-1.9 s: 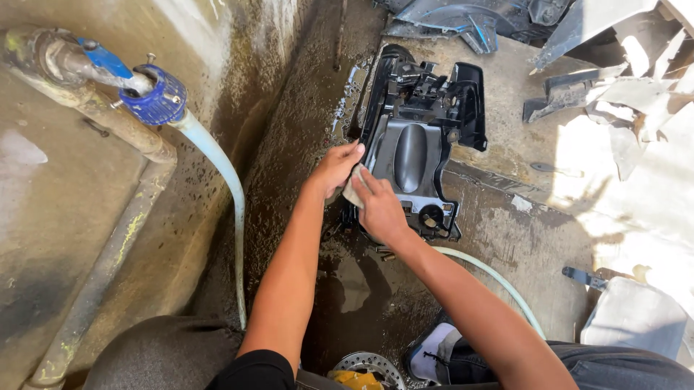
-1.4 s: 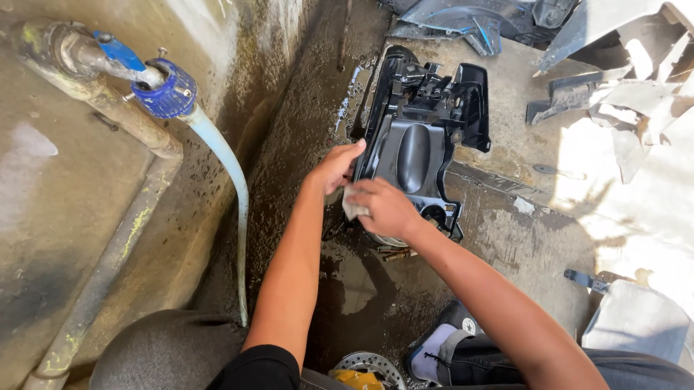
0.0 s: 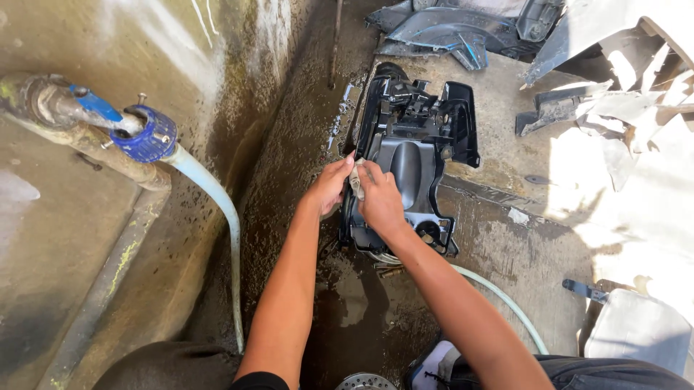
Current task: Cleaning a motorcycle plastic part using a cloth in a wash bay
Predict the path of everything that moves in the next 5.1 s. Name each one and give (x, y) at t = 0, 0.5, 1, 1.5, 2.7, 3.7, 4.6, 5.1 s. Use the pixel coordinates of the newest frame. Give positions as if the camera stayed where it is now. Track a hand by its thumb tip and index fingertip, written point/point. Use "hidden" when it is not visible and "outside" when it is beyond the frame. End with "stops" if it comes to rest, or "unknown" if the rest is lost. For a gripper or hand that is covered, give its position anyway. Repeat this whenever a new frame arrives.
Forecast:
beige cleaning cloth: (357, 181) (384, 97) (374, 122) (374, 150) (381, 125) (383, 136) (376, 158) (363, 196)
left hand: (350, 157)/(353, 153) (355, 168)/(356, 141) (357, 166)/(359, 142) (356, 165)/(359, 138) (354, 162)/(359, 138) (358, 157)/(365, 141) (360, 157)/(362, 142) (354, 154)/(355, 137)
right hand: (361, 191)/(358, 169) (386, 115)/(393, 73) (380, 141)/(370, 112) (384, 156)/(369, 143) (396, 137)/(380, 116) (378, 149)/(382, 126) (375, 174)/(374, 158) (374, 200)/(359, 191)

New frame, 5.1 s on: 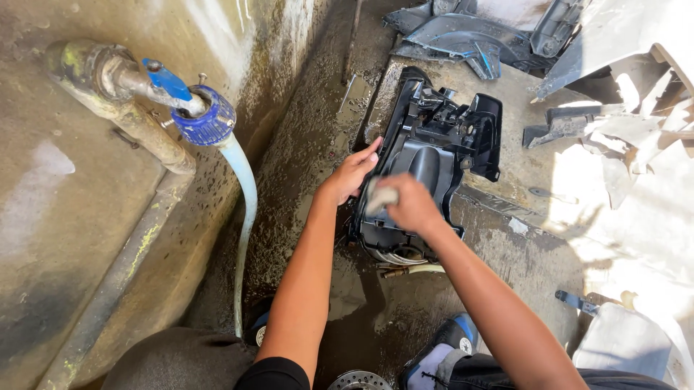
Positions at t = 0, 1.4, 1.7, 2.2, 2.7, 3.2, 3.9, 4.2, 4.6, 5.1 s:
beige cleaning cloth: (380, 197) (459, 204) (450, 211) (418, 239) (410, 242) (433, 231) (419, 243) (422, 225) (415, 243) (403, 222)
left hand: (376, 154)/(378, 137) (462, 226)/(463, 231) (434, 210)/(444, 187) (387, 257)/(410, 215) (391, 260)/(416, 205) (393, 259)/(416, 213) (393, 256)/(415, 194) (392, 254)/(415, 193) (394, 257)/(415, 193) (385, 255)/(409, 190)
right hand: (391, 203)/(377, 191) (458, 207)/(453, 194) (448, 221)/(446, 196) (420, 248)/(419, 234) (414, 248)/(421, 237) (432, 236)/(440, 231) (424, 250)/(417, 241) (424, 237)/(419, 221) (420, 249)/(411, 239) (408, 233)/(399, 222)

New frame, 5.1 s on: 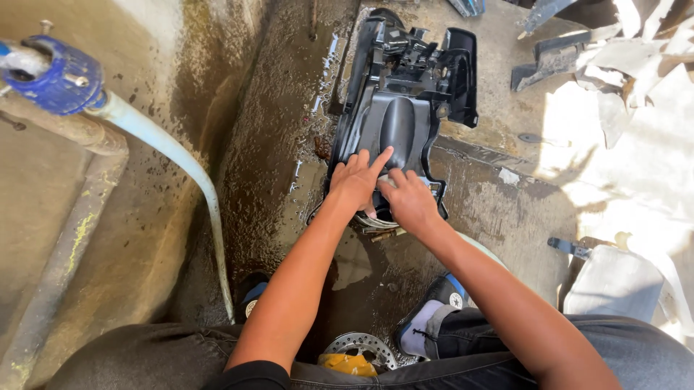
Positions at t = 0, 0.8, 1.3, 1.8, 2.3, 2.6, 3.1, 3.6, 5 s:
beige cleaning cloth: (386, 183) (414, 186) (419, 196) (406, 206) (436, 182) (429, 195) (418, 217) hidden (427, 183)
left hand: (371, 218)/(389, 149) (377, 217)/(388, 148) (378, 214)/(382, 149) (378, 214)/(382, 148) (378, 213)/(384, 147) (378, 214)/(383, 149) (382, 214)/(383, 148) stops
right hand: (393, 194)/(382, 184) (413, 188)/(405, 174) (422, 202)/(410, 194) (409, 214)/(411, 207) (441, 193)/(439, 184) (421, 208)/(412, 200) (423, 222)/(412, 216) (406, 174)/(417, 156) (437, 186)/(435, 184)

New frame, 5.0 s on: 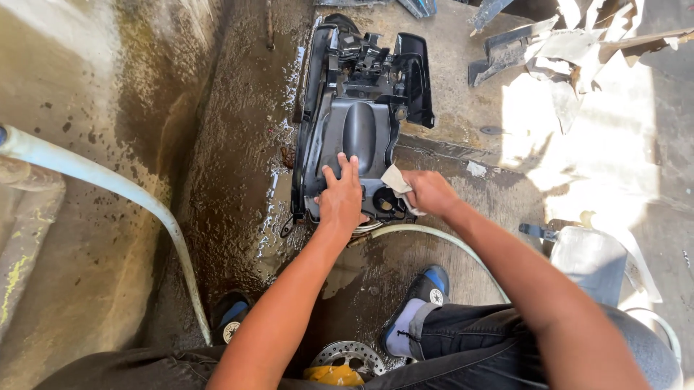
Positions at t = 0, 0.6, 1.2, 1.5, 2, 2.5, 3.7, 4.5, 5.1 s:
beige cleaning cloth: (398, 184) (386, 187) (391, 212) (406, 200) (419, 221) (419, 211) (391, 144) (350, 103) (347, 119)
right hand: (408, 187)/(405, 185) (400, 200)/(387, 174) (402, 228)/(401, 213) (407, 210)/(402, 201) (414, 218)/(407, 215) (414, 217)/(411, 200) (380, 138)/(391, 144) (370, 117)/(361, 89) (358, 136)/(349, 108)

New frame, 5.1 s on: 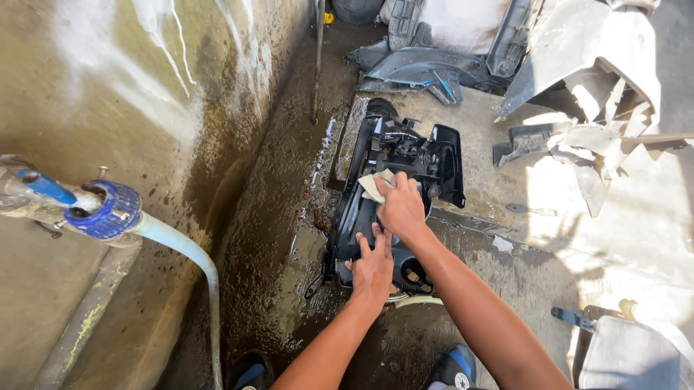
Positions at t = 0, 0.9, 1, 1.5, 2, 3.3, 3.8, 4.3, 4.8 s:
beige cleaning cloth: (375, 185) (375, 187) (366, 174) (354, 194) (346, 223) (367, 171) (417, 136) (412, 146) (398, 131)
left hand: (390, 288)/(387, 228) (393, 292)/(388, 227) (394, 290)/(387, 228) (394, 291)/(387, 235) (397, 255)/(386, 270) (374, 256)/(385, 229) stops
right hand: (384, 202)/(377, 176) (389, 203)/(381, 184) (381, 196)/(370, 169) (360, 192)/(359, 186) (351, 234)/(349, 217) (372, 191)/(363, 168) (415, 141)/(432, 112) (416, 145)/(421, 139) (407, 136)/(400, 114)

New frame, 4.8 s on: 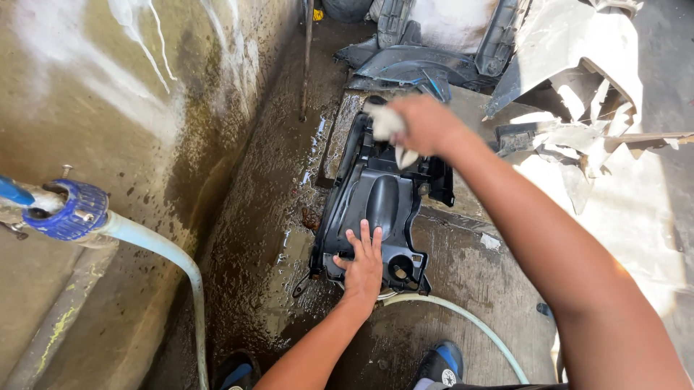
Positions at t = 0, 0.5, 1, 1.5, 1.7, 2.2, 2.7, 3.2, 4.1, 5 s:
beige cleaning cloth: (390, 130) (412, 95) (453, 143) (480, 210) (453, 202) (449, 199) (428, 274) (468, 188) (433, 249) (419, 240)
black plastic motorcycle fender: (383, 195) (383, 195) (383, 195) (383, 195) (383, 195) (383, 195) (383, 195) (383, 195) (394, 175) (411, 283)
left hand: (365, 255)/(377, 228) (364, 256)/(375, 226) (370, 258)/(375, 225) (368, 258)/(374, 225) (368, 259)/(376, 225) (367, 255)/(374, 225) (369, 254)/(374, 224) (377, 187)/(363, 176) (317, 140)/(325, 148) (395, 191)/(387, 193)
right hand: (400, 136)/(392, 113) (409, 106)/(411, 84) (446, 146)/(452, 141) (475, 202)/(508, 213) (428, 195)/(464, 193) (433, 209)/(446, 200) (444, 295)/(427, 277) (449, 173)/(459, 169) (409, 256)/(429, 237) (397, 262)/(410, 207)

